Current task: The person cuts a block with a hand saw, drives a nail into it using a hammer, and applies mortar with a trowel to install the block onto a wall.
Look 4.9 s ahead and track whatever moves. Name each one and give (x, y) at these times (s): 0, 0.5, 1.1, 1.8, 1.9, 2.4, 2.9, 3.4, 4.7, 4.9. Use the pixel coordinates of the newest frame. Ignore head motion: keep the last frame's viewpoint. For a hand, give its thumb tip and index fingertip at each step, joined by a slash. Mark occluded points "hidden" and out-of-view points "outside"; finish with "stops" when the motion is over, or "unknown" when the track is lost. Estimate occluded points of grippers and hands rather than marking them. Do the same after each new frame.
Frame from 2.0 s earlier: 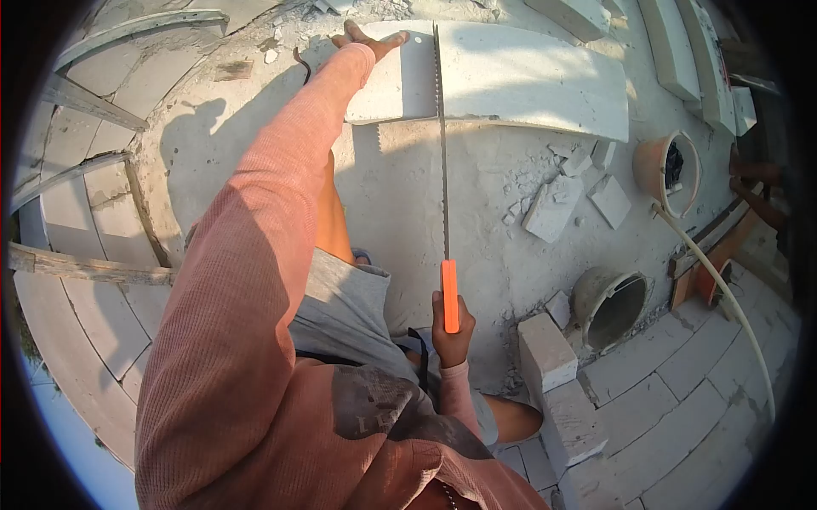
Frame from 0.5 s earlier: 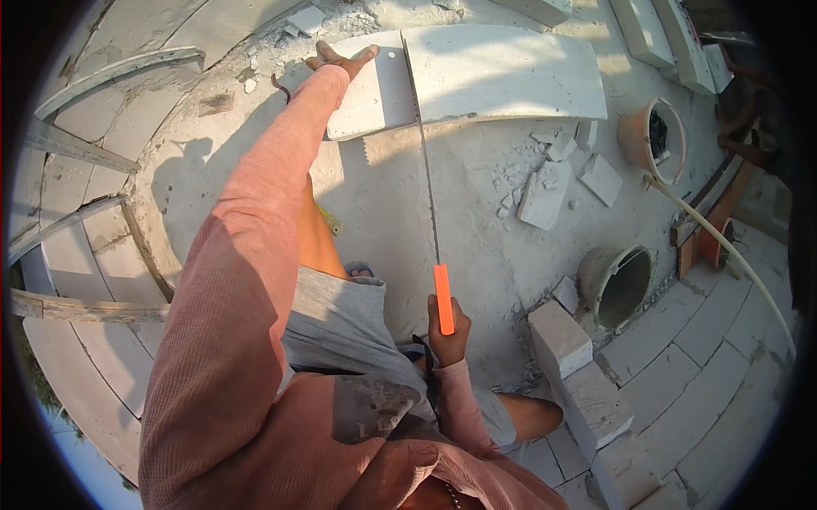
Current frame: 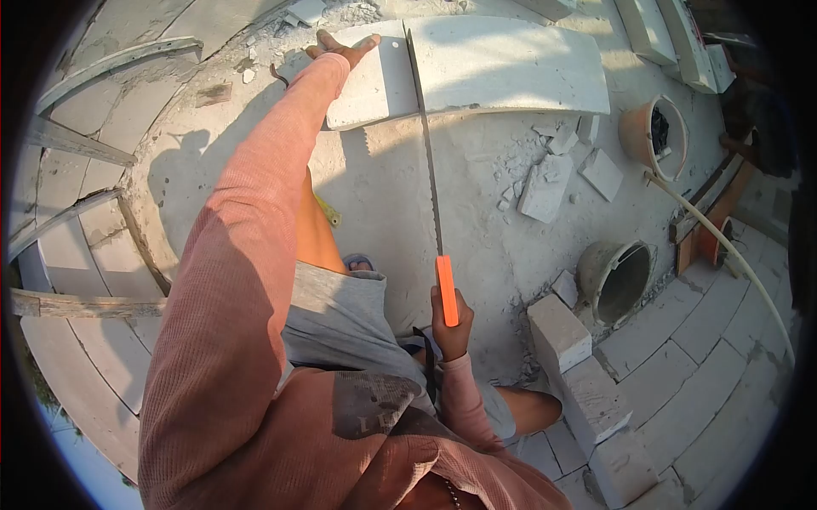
hand saw with orange handle: (433, 191) (433, 196) (423, 130) (422, 127) (431, 189) (428, 138) (553, 233) (537, 220) (533, 232) (533, 232)
yellow-handled claw hammer: (327, 210) (327, 210) (327, 210) (327, 210) (327, 210) (327, 210) (327, 210) (301, 194) (482, 254) (491, 218)
left hand: (383, 44)/(319, 33) (382, 40)/(316, 33) (380, 44)/(318, 32) (379, 37)/(314, 32) (384, 40)/(320, 32) (378, 42)/(318, 32) (278, 82)/(270, 86) (267, 156)/(258, 148) (337, 41)/(366, 52) (347, 50)/(363, 61)
right hand: (435, 286)/(438, 294) (436, 287)/(439, 295) (431, 224)/(435, 233) (420, 214)/(426, 227) (431, 290)/(435, 299) (429, 218)/(436, 231) (495, 299)/(494, 307) (468, 294)/(488, 286) (451, 264)/(445, 266) (474, 234)/(467, 236)

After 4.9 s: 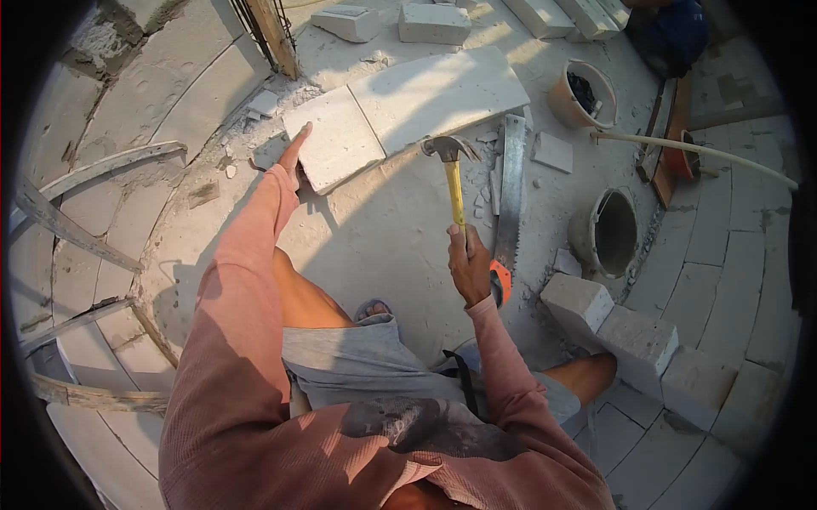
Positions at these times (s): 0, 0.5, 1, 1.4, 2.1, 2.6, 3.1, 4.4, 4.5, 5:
yellow-handled claw hammer: (456, 198) (401, 151) (408, 163) (465, 265) (454, 279) stops
small white concrete block piece: (334, 138) (332, 140) (329, 143) (294, 127) (322, 95) (504, 138) (552, 272) (403, 224) (399, 235) (393, 233)
right hand: (455, 228)/(452, 236) (405, 181)/(414, 193) (412, 192)/(419, 203) (466, 284)/(462, 300) (515, 305)/(518, 293) (567, 275)/(551, 255) (587, 297)/(562, 271) (442, 262)/(442, 200) (484, 228)/(480, 182) (589, 127)/(589, 122)

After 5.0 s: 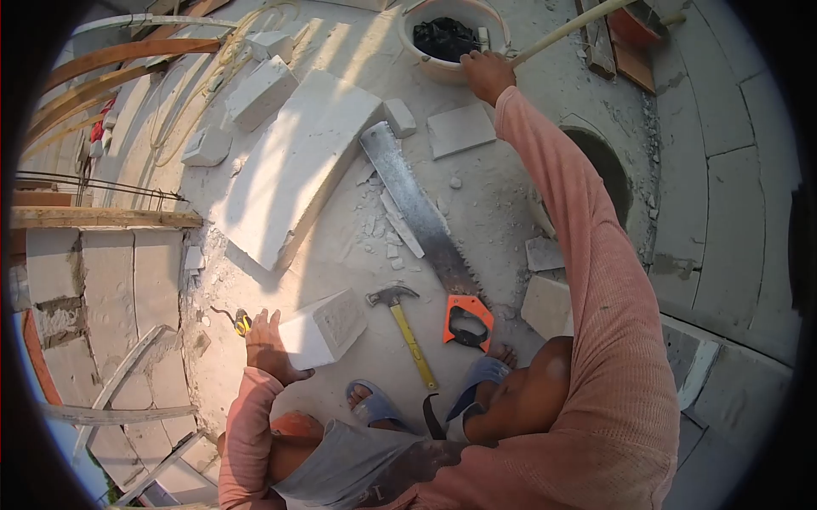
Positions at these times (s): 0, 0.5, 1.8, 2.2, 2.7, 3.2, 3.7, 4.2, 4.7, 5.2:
yellow-handled claw hammer: (407, 334) (407, 334) (407, 334) (407, 334) (408, 327) (419, 313) (418, 272) (406, 295) (402, 292) (399, 289)
metal nail: hidden hidden (404, 150) (329, 286) (332, 279) (333, 279) (338, 275) (337, 278) (335, 282) (335, 286)
left hand: (308, 370)/(273, 313) (308, 368)/(275, 315) (329, 366)/(271, 332) (337, 285)/(338, 277) (339, 277)/(336, 270) (339, 279)/(337, 276) (343, 284)/(336, 285) (345, 283)/(332, 292) (343, 286)/(331, 294) (348, 279)/(343, 278)
right hand: (470, 72)/(468, 66) (483, 49)/(485, 48) (408, 166)/(401, 155) (353, 306)/(344, 301) (408, 341)/(406, 314) (408, 310)/(412, 315) (406, 264)/(409, 277) (397, 279)/(401, 288) (387, 290)/(397, 299) (383, 286)/(387, 295)

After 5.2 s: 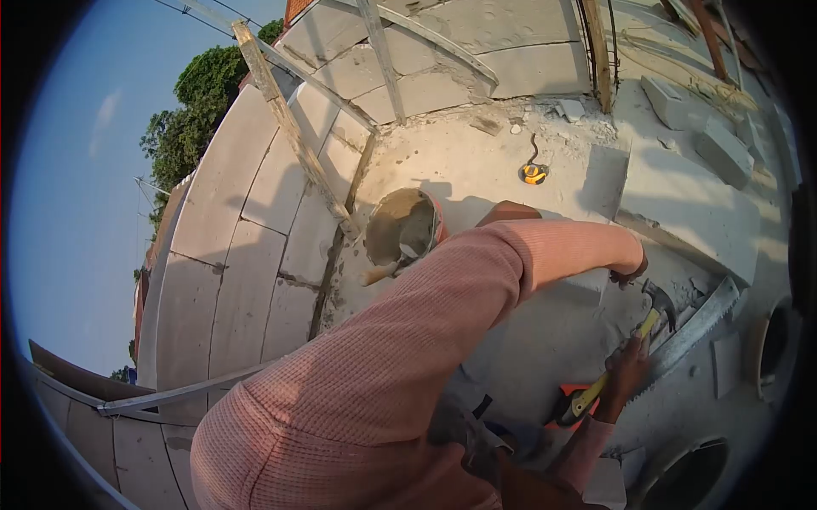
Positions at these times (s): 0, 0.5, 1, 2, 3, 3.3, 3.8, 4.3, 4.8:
yellow-handled claw hammer: (632, 347) (640, 352) (640, 358) (624, 361) (628, 359) (624, 359) (610, 345) (601, 365) (646, 369)
small white concrete block piece: (572, 288) (576, 265) (577, 269) (567, 273) stops
metal nail: (622, 281) (619, 281) (619, 281) hidden hidden (617, 249) (632, 244) (622, 276) (628, 277)
left hand: (619, 289)/(616, 282) (590, 298)/(610, 224) (576, 297)/(614, 228) (629, 267)/(617, 262) (630, 253)/(617, 247) (635, 252)/(619, 245) (654, 244)/(641, 239) (645, 280)/(635, 276) (632, 285)/(618, 280)
right hand: (640, 333)/(630, 338) (653, 343)/(648, 334) (653, 340)/(642, 343) (634, 343)/(626, 347) (635, 344)/(624, 352) (629, 347)/(622, 352) (612, 335)/(607, 337) (607, 356)/(598, 358) (663, 355)/(650, 352)

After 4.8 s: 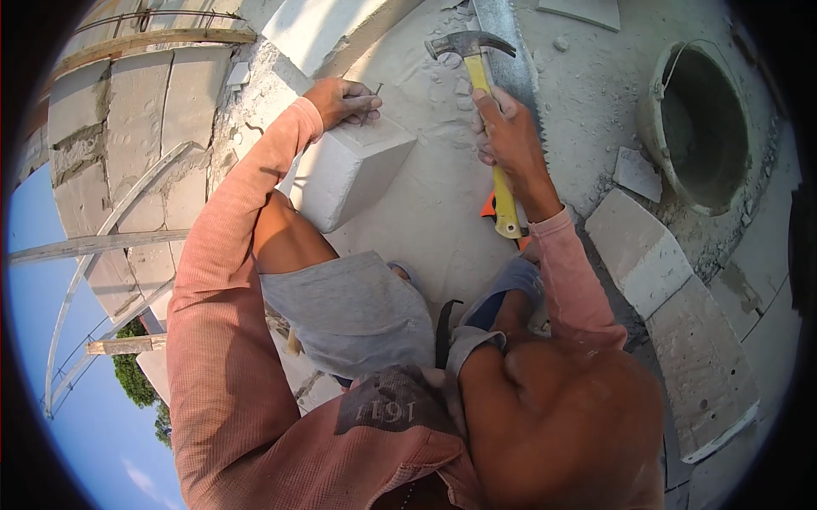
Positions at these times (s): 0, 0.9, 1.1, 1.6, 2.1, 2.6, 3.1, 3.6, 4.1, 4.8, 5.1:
yellow-handled claw hammer: (489, 121) (453, 130) (471, 113) (455, 127) (443, 132) (462, 159) (440, 184) stops
small white concrete block piece: (351, 170) (351, 170) (351, 170) (363, 169) (363, 159) (359, 163) (318, 184) (317, 200) (227, 424) (244, 414) (247, 385)
metal nail: (374, 99) (371, 111) (369, 117) (369, 117) (369, 117) (369, 117) (369, 117) (281, 269) (237, 388) (244, 411) (246, 380)
left hand: (381, 99)/(373, 112) (379, 110)/(372, 116) (354, 100)/(333, 78) (377, 175)/(322, 97) (380, 174)/(321, 99) (372, 171)/(321, 97) (375, 169)/(309, 105) (345, 203)/(307, 137) (232, 442)/(227, 421) (238, 422)/(239, 437) (242, 392)/(237, 407)
right hand: (478, 92)/(470, 106) (438, 110)/(445, 129) (455, 91)/(455, 109) (440, 104)/(439, 119) (426, 114)/(425, 128) (446, 146)/(461, 157) (449, 135)/(463, 137) (377, 497)/(457, 457) (191, 383)/(220, 371) (244, 250)/(269, 257) (218, 216)/(250, 211)

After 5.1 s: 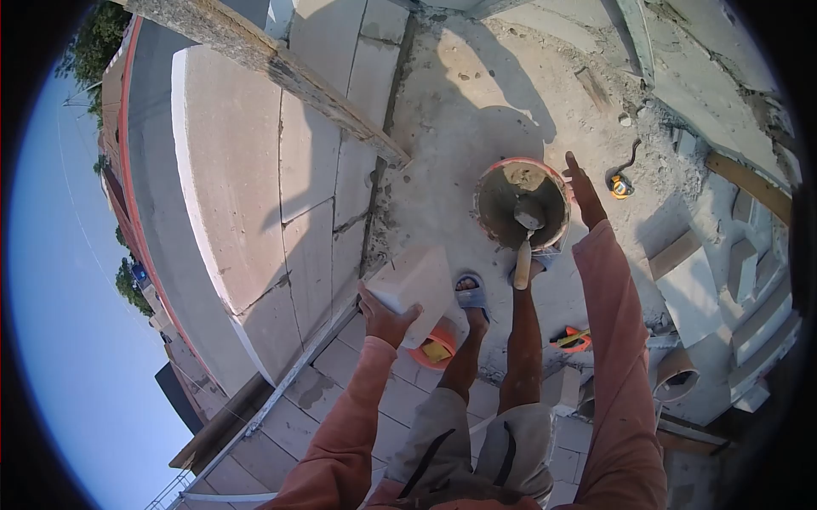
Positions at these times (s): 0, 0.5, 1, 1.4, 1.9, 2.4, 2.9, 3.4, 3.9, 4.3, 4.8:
small white concrete block piece: (411, 291) (437, 207) (447, 201) stops
metal nail: (391, 263) (434, 180) (441, 172) (442, 174) (441, 175) (441, 175) (441, 175) (441, 175) hidden hidden hidden
wooden-handled trowel: (526, 241) (554, 224) (550, 231) (524, 207) (527, 240) (546, 235) (532, 241) (507, 196) outside (331, 15) outside
left hand: (414, 308)/(355, 283) (445, 224)/(400, 191) (467, 209)/(411, 186) (461, 222)/(412, 184) (438, 226)/(402, 194) (397, 342)/(378, 302) (382, 310)/(371, 291) (383, 308)/(372, 290) (378, 298)/(367, 286) (372, 293)/(361, 282) (370, 292)/(358, 280)
right hand: (567, 152)/(563, 170) (542, 252)/(566, 238) (550, 253)/(555, 254) (519, 234)/(526, 231) (524, 275)/(529, 275) (543, 275)/(546, 274) (528, 273)/(530, 274) (499, 234)/(496, 228) (325, 24)/(343, 9) (356, 51)/(368, 36) (314, 23)/(327, 8)

